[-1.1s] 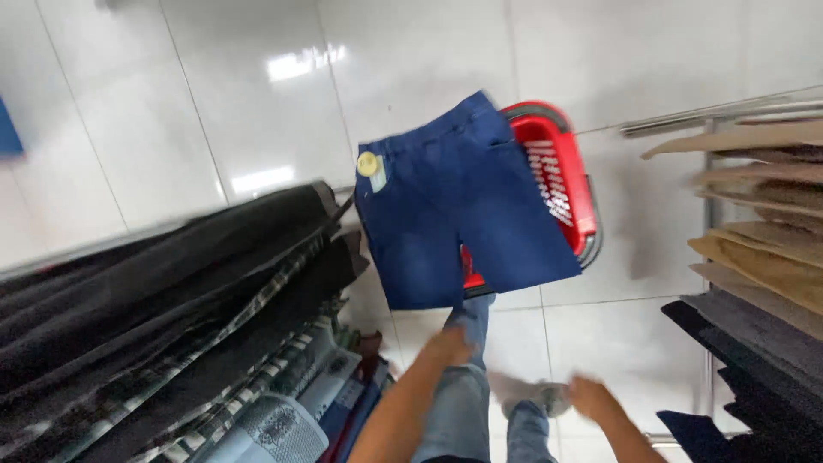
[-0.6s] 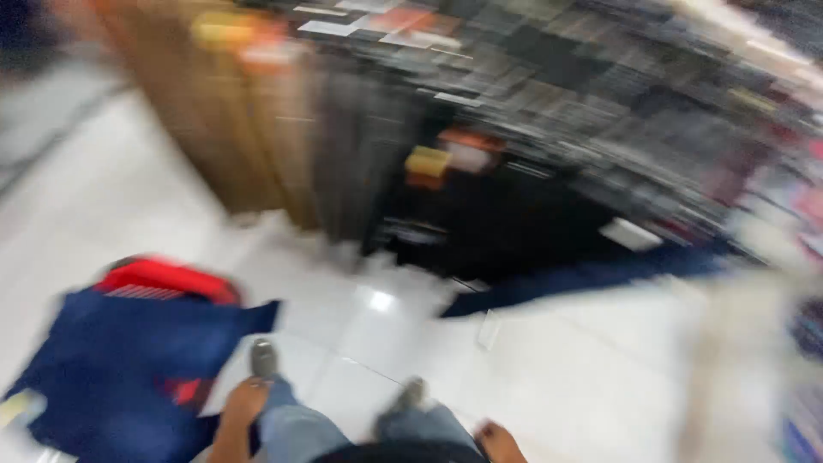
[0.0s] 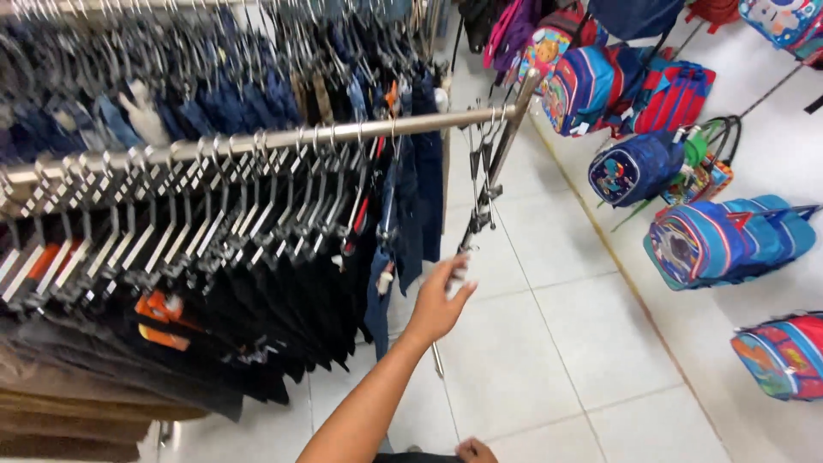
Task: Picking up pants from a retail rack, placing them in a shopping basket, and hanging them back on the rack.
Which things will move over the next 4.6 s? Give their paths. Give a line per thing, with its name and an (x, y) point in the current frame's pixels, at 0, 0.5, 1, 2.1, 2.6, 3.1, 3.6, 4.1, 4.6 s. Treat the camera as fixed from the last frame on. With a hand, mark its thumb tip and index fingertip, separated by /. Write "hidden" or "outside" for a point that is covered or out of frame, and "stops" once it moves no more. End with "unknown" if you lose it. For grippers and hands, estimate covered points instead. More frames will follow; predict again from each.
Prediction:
metal hanger with black clips: (475, 199) (471, 185) (437, 198) outside outside outside outside outside outside
left hand: (472, 284)/(470, 258) (486, 233)/(486, 211) (423, 267)/(432, 247) outside outside outside outside outside outside

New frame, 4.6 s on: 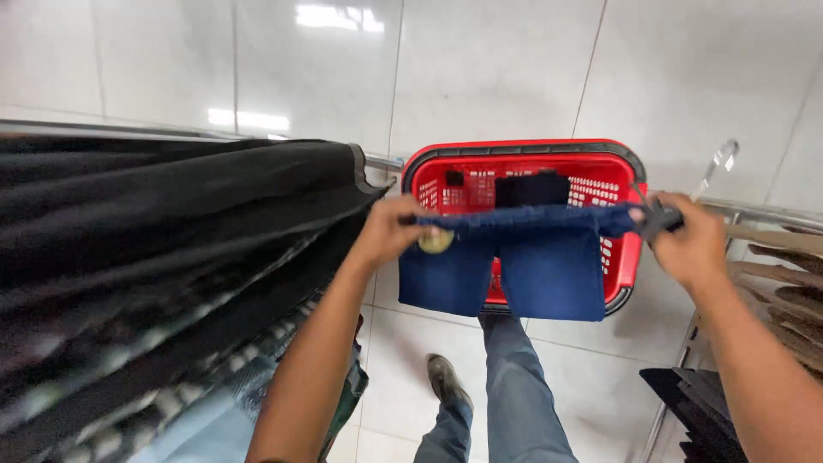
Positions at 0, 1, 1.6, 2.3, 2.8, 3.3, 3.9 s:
navy blue pants with yellow tag: (504, 257) outside outside outside outside outside outside
metal hanger with black clips: (669, 219) outside outside outside outside outside outside
left hand: (439, 233)/(436, 221) outside outside outside outside outside outside
right hand: (634, 211)/(645, 204) outside outside outside outside outside outside

